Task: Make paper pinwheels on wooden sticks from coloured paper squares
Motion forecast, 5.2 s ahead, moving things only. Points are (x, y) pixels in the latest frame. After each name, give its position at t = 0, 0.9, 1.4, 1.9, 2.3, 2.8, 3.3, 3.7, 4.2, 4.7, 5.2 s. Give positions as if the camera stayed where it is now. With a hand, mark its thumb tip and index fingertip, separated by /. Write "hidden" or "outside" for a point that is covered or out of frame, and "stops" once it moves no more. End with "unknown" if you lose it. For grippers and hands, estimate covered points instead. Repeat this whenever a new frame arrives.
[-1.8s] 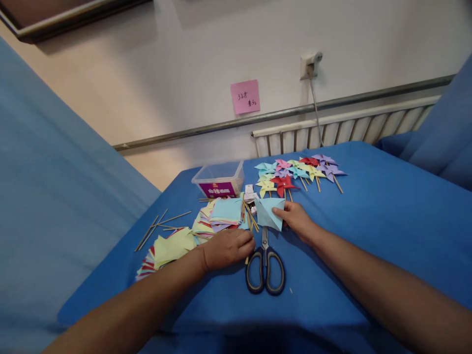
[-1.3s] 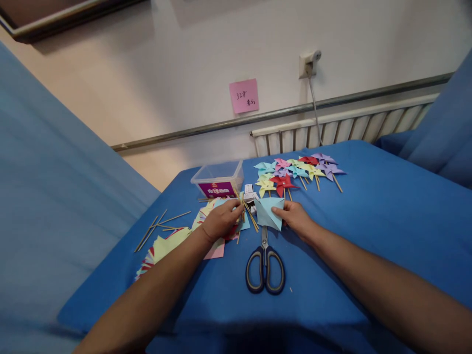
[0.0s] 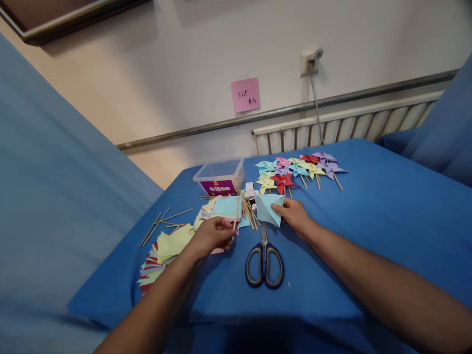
light blue pinwheel paper: (269, 208) (270, 200) (263, 201) (260, 204) (256, 202) (256, 203) (256, 202) (259, 204) (260, 203) (260, 203) (264, 208)
left hand: (239, 234)/(230, 231) (261, 199)/(262, 200) (256, 199)/(257, 199) (260, 202)/(260, 201) (257, 201)/(256, 199) (256, 201)/(255, 196) (259, 203)/(259, 201) (266, 208)/(264, 202) (268, 210)/(266, 202) (269, 210)/(266, 200) (268, 214)/(268, 208)
right hand: (270, 206)/(273, 208) (275, 198)/(273, 197) (267, 204)/(270, 212) (265, 206)/(272, 221) (269, 204)/(272, 210) (267, 219)/(261, 213) (268, 213)/(267, 216) (270, 210)/(271, 215) (271, 209)/(273, 214) (271, 209)/(272, 214) (271, 206)/(275, 197)

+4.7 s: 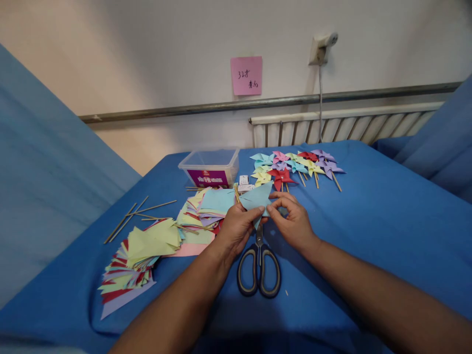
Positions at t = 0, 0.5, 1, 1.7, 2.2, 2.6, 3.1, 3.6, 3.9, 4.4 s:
light blue pinwheel paper: (258, 200) (262, 206) (266, 213) (267, 205) (259, 202) (257, 201) (256, 200) (256, 201) stops
left hand: (269, 208)/(265, 197) (267, 213)/(266, 206) (265, 221)/(266, 218) (269, 211)/(265, 214) (260, 205)/(259, 206) (256, 203)/(256, 201) (261, 204)/(258, 209) (264, 207)/(259, 212) (265, 208)/(259, 216) (266, 209)/(257, 218)
right hand: (270, 207)/(271, 213) (271, 204)/(275, 193) (264, 216)/(267, 204) (267, 205)/(274, 199) (274, 209)/(275, 186) (265, 220)/(258, 214) (265, 215)/(264, 216) (267, 212)/(269, 216) stops

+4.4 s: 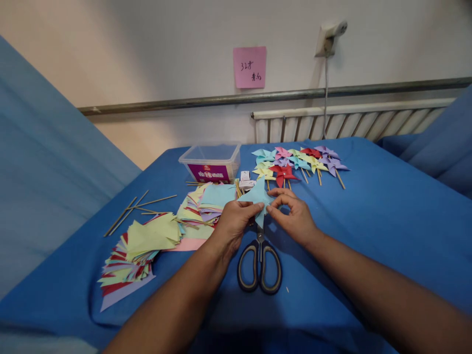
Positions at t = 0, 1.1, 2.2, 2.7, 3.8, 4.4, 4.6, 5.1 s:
light blue pinwheel paper: (258, 200) (269, 217) (255, 195) (258, 195) (263, 201) (263, 202) (263, 203) (269, 220)
left hand: (267, 205)/(258, 214) (268, 221)/(264, 223) (253, 196)/(250, 190) (256, 198)/(253, 192) (267, 205)/(261, 207) (267, 207)/(261, 208) (266, 206)/(262, 209) (268, 223)/(263, 223)
right hand: (269, 208)/(272, 213) (265, 216)/(266, 201) (270, 207)/(272, 185) (264, 213)/(260, 212) (268, 203)/(273, 210) (267, 203)/(273, 211) (267, 203)/(273, 208) (267, 219)/(267, 201)

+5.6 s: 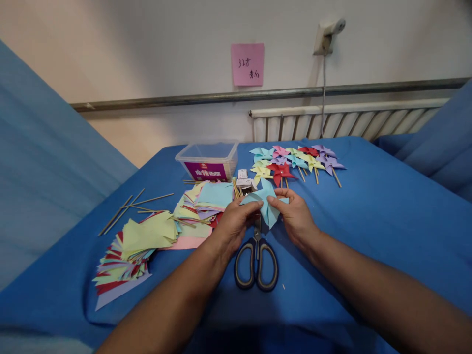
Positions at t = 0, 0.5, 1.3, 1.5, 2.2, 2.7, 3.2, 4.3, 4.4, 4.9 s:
light blue pinwheel paper: (265, 202) (264, 202) (251, 196) (252, 195) (256, 198) (257, 199) (257, 199) (244, 190) (246, 191) (248, 192)
left hand: (266, 203)/(264, 200) (268, 205)/(265, 199) (252, 194)/(248, 192) (252, 195)/(249, 190) (262, 202)/(259, 199) (264, 204)/(261, 196) (264, 204)/(261, 195) (247, 192)/(243, 193) (248, 193)/(245, 195) (250, 194)/(246, 198)
right hand: (267, 196)/(274, 192) (265, 199)/(272, 194) (271, 206)/(268, 195) (264, 214)/(260, 204) (266, 206)/(269, 211) (265, 206)/(270, 212) (266, 205)/(269, 211) (262, 216)/(263, 220) (265, 218)/(264, 222) (265, 221)/(265, 223)

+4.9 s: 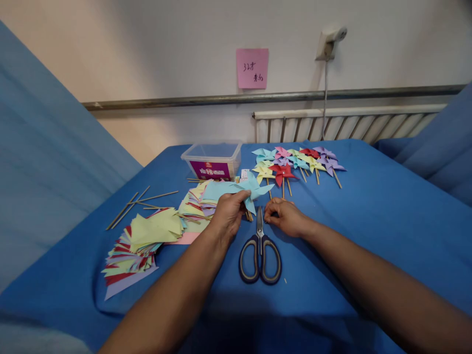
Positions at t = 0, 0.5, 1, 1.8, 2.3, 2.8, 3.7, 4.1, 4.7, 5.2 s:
light blue pinwheel paper: (251, 190) (254, 191) (253, 191) (254, 191) (254, 190) (259, 194) (260, 193) (261, 192) (265, 194) (266, 195)
left hand: (254, 191)/(250, 196) (256, 192)/(252, 197) (255, 192)/(251, 195) (256, 192)/(254, 193) (259, 194)/(256, 195) (268, 199)/(263, 197) (265, 200)/(262, 200) (265, 200)/(263, 197) (265, 202)/(264, 196) (266, 204)/(265, 200)
right hand: (267, 219)/(267, 221) (270, 214)/(269, 217) (272, 220)/(270, 225) (272, 217)/(270, 221) (266, 206)/(264, 207) (270, 199)/(269, 201) (271, 200)/(270, 202) (269, 200)/(272, 199) (268, 202)/(267, 197) (269, 202)/(268, 202)

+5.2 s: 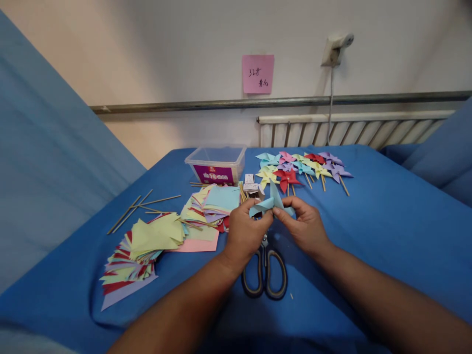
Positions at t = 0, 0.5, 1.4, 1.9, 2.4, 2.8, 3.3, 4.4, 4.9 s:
light blue pinwheel paper: (272, 203) (272, 202) (272, 202) (274, 201) (260, 194) (245, 185) (243, 184) (267, 200) (274, 192)
thin wooden stick: hidden hidden hidden hidden hidden (249, 212) (248, 206) (285, 197) (294, 186)
left hand: (272, 212)/(271, 207) (272, 211)/(271, 207) (273, 211)/(271, 208) (278, 207)/(276, 203) (260, 196)/(256, 197) (247, 187)/(242, 187) (245, 186)/(240, 189) (271, 203)/(260, 201) (266, 204)/(268, 188)
right hand: (275, 210)/(274, 210) (275, 210)/(274, 210) (275, 209)/(277, 211) (276, 206)/(277, 209) (277, 206)/(274, 202) (253, 216)/(255, 211) (252, 213)/(251, 209) (267, 199)/(273, 203) (276, 191)/(278, 196)

